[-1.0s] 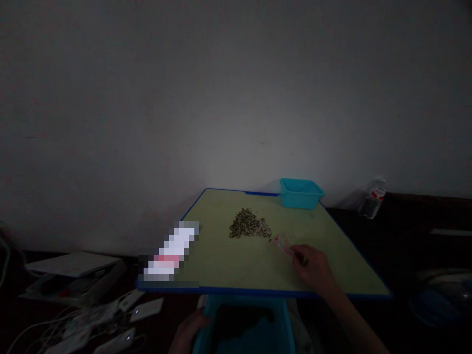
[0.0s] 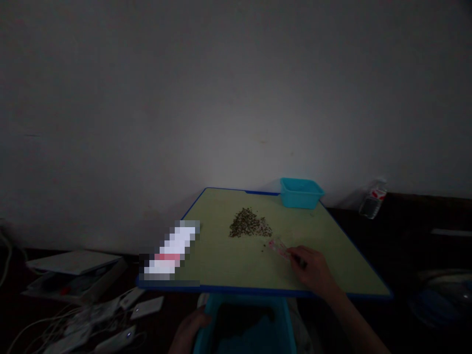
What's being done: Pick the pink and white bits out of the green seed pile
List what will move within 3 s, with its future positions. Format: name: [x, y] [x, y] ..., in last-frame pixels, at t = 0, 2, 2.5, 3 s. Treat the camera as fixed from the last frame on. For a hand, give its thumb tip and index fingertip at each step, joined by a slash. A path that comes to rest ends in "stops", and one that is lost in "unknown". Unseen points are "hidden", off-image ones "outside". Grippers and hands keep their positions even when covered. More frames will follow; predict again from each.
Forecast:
clear plastic set square with pink print: [279, 248] [285, 240] stops
right hand: [295, 258]/[288, 253] [299, 251]/[293, 245] stops

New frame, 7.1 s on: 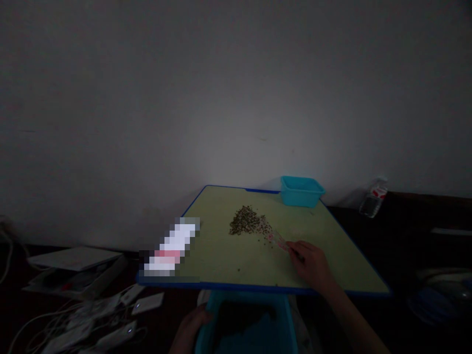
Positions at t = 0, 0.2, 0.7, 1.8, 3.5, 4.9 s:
clear plastic set square with pink print: [277, 238] [279, 237] [279, 239] [276, 245] [277, 244] [273, 250]
right hand: [294, 251]/[286, 245] [296, 250]/[288, 243] [295, 249]/[288, 244] [295, 255]/[288, 249] [295, 254]/[287, 248] [290, 267]/[282, 259]

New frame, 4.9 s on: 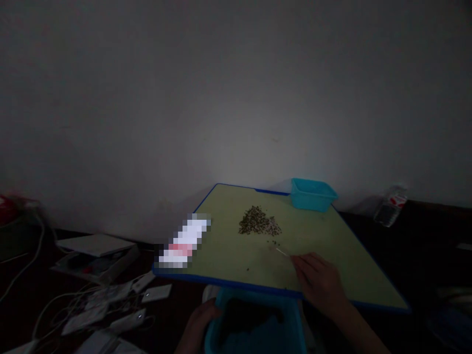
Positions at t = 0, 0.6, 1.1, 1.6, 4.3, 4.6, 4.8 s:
clear plastic set square with pink print: [282, 252] [282, 254] [283, 258] [273, 261] [285, 258] [277, 265] [279, 269]
right hand: [299, 270]/[291, 261] [303, 266]/[293, 260] [303, 276]/[292, 268] [296, 284]/[283, 270] [304, 258]/[294, 258] [303, 278]/[289, 270] [305, 287]/[290, 275]

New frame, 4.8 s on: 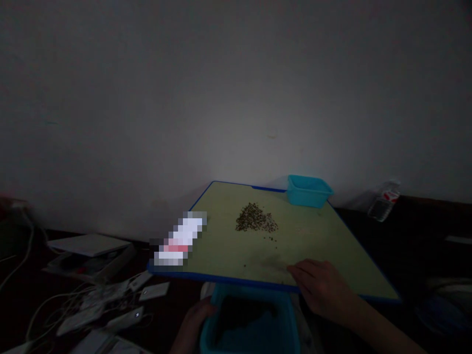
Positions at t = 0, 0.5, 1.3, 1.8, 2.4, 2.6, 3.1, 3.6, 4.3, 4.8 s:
clear plastic set square with pink print: [277, 265] [281, 266] [289, 262] [294, 254] [307, 236] [296, 237] [284, 236] [281, 234] [279, 234] [276, 238]
left hand: [221, 307]/[228, 303] [222, 306]/[228, 305] [218, 306]/[223, 304] [222, 306]/[225, 304] [221, 306]/[224, 304] [221, 306]/[222, 306] stops
right hand: [302, 282]/[287, 271] [306, 290]/[291, 275] [312, 286]/[299, 275] [313, 273]/[304, 267] [321, 247]/[314, 243] [313, 247]/[305, 243] [299, 242]/[291, 239] [297, 240]/[289, 236] [294, 240]/[286, 237] [292, 242]/[284, 239]

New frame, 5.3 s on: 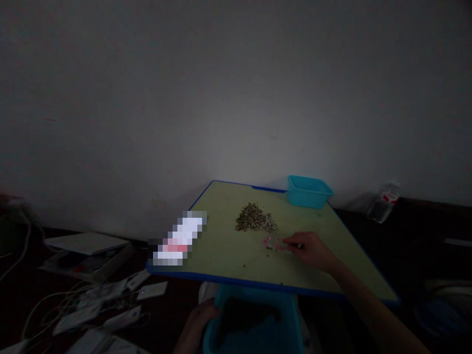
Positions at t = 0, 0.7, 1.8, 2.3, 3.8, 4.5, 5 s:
clear plastic set square with pink print: [274, 243] [274, 245] [278, 272] [275, 270] [275, 272] [284, 275] [273, 275]
right hand: [292, 246]/[283, 245] [290, 248]/[282, 247] [297, 276]/[289, 275] [293, 273]/[284, 271] [293, 276]/[286, 282] [304, 279]/[294, 275] [292, 278]/[282, 276]

